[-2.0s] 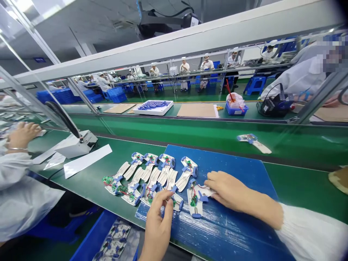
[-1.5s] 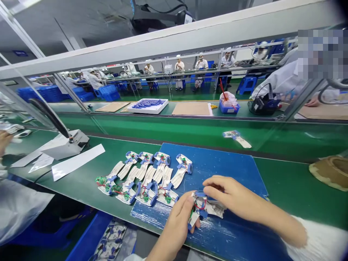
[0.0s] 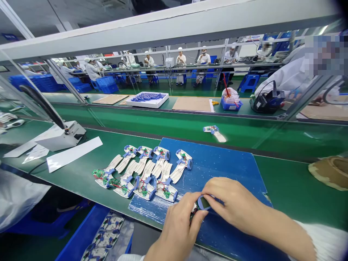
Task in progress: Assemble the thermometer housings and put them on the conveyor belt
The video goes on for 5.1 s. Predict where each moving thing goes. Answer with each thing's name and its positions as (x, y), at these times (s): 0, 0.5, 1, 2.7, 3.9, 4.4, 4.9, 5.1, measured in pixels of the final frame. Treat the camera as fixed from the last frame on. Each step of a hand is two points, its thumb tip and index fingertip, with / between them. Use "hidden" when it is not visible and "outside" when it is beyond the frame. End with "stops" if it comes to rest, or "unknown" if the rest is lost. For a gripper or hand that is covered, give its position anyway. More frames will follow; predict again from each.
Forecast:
white and blue thermometer housing: (202, 204) (198, 202) (196, 204) (221, 197) hidden (257, 129) stops
white and blue thermometer housing: (182, 164) (182, 164) (182, 164) (182, 164) (182, 164) (182, 162) (203, 170) (206, 179)
left hand: (202, 210)/(206, 197) (200, 202)/(203, 196) (200, 205)/(199, 194) (208, 207)/(205, 197) (187, 190)/(190, 186) (181, 175)/(177, 171) (200, 187)/(198, 184) (202, 192)/(193, 181)
right hand: (207, 194)/(205, 200) (212, 203)/(207, 205) (212, 204)/(203, 202) (216, 206)/(209, 209) unknown

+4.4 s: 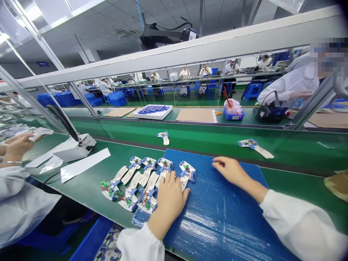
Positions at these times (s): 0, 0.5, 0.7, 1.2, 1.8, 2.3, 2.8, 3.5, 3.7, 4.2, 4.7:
white and blue thermometer housing: (185, 175) (206, 184) (210, 194) (221, 232) (209, 218) (207, 220) (210, 225) (206, 217) (205, 216) (205, 217) (203, 214)
left hand: (185, 188)/(181, 184) (204, 202)/(202, 199) (206, 208)/(197, 195) (225, 241)/(222, 231) (212, 225)/(213, 213) (211, 225)/(211, 213) (214, 233)/(216, 221) (212, 225)/(212, 216) (211, 222)/(211, 214) (213, 226)/(211, 215) (211, 221)/(211, 212)
right hand: (216, 162)/(214, 161) (206, 188)/(202, 188) (210, 203)/(205, 185) (228, 242)/(207, 202) (223, 222)/(212, 215) (221, 224)/(210, 218) (218, 212)/(218, 222) (223, 221)/(218, 222) (222, 222)/(213, 219) (220, 221)/(220, 229) (222, 221)/(214, 216)

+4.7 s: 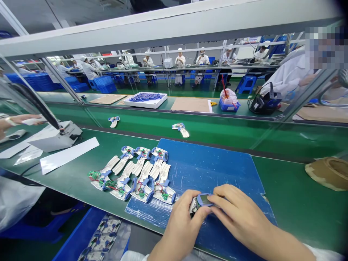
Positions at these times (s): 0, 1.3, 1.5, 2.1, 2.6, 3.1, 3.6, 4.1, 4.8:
white and blue thermometer housing: (202, 202) (208, 199) (200, 195) (249, 134) (240, 135) stops
white and blue thermometer housing: (164, 187) (164, 187) (164, 187) (164, 187) (163, 188) (174, 190) (197, 200) (196, 205) (192, 210)
left hand: (206, 206)/(205, 198) (202, 200)/(201, 196) (190, 185)/(193, 188) (180, 202)/(182, 197) (148, 191)/(152, 186) (156, 196)/(158, 190) (191, 191)/(195, 189) (196, 208)/(200, 197) (201, 211)/(197, 200)
right hand: (217, 206)/(209, 202) (213, 205)/(207, 194) (214, 206)/(209, 191) (247, 130)/(254, 139) (171, 176)/(164, 177) (189, 185)/(186, 184) (202, 194)/(195, 183) (206, 207)/(195, 197) (205, 212)/(195, 210)

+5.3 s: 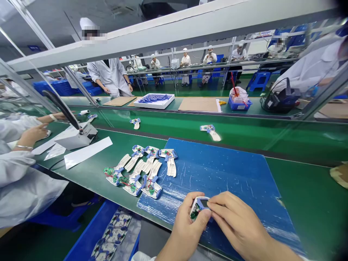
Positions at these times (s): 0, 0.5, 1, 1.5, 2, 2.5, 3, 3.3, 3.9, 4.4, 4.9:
white and blue thermometer housing: (200, 207) (204, 204) (204, 201) (209, 203) (203, 190) (248, 130) (232, 127) stops
white and blue thermometer housing: (170, 158) (170, 158) (170, 158) (170, 158) (170, 158) (169, 159) (193, 184) (194, 185) (200, 192) (199, 199) (205, 204)
left hand: (208, 209)/(204, 198) (208, 208)/(207, 198) (209, 208)/(209, 200) (208, 212)/(208, 206) (199, 189)/(202, 184) (176, 172)/(172, 165) (198, 192)/(195, 188) (185, 180)/(183, 171) (201, 196)/(201, 186) (200, 203)/(204, 192) (204, 209)/(209, 197)
right hand: (216, 211)/(207, 211) (217, 210)/(207, 210) (215, 208)/(208, 209) (211, 213)/(210, 218) (219, 203)/(213, 186) (240, 131)/(252, 137) (195, 178)/(194, 167) (191, 177)/(190, 172) (206, 194)/(200, 188) (210, 201)/(202, 196) (212, 193)/(212, 201)

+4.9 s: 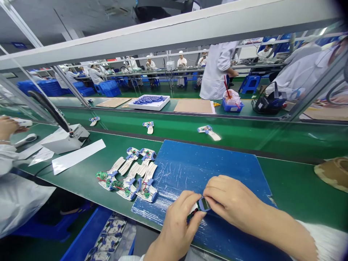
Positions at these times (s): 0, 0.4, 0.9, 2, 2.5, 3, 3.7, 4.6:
white and blue thermometer housing: (201, 206) (197, 196) (195, 199) (200, 202) (196, 202) (194, 201) (198, 206) (198, 200)
left hand: (200, 211)/(205, 199) (196, 201)/(198, 194) (198, 202)/(200, 196) (192, 209)/(201, 196) (201, 218)/(201, 198) (199, 219)/(196, 199) (205, 222)/(201, 201) (198, 215)/(196, 198)
right hand: (207, 195)/(207, 202) (212, 204)/(211, 212) (209, 203)/(202, 202) (212, 208)/(204, 212) (209, 211)/(202, 213) (210, 212)/(203, 210) (210, 217)/(205, 225) (217, 211)/(208, 205)

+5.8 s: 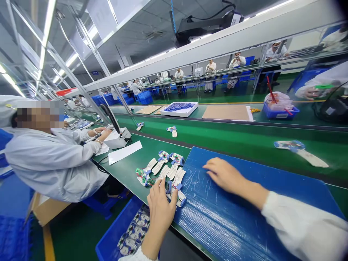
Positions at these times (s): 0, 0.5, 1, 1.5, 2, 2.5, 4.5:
white and blue thermometer housing: (177, 191) (183, 191) (216, 208) (221, 220) (222, 221) (220, 226) (295, 148)
left hand: (172, 189)/(165, 179) (169, 204)/(168, 195) (215, 208)/(218, 200) (217, 223)/(221, 209) (223, 223)/(224, 211) (223, 224)/(227, 215) (164, 184)/(166, 181)
right hand: (210, 168)/(205, 167) (194, 183)/(194, 186) (232, 212)/(221, 197) (231, 220)/(223, 217) (237, 228)/(230, 225) (236, 229)/(226, 226) (224, 158)/(224, 159)

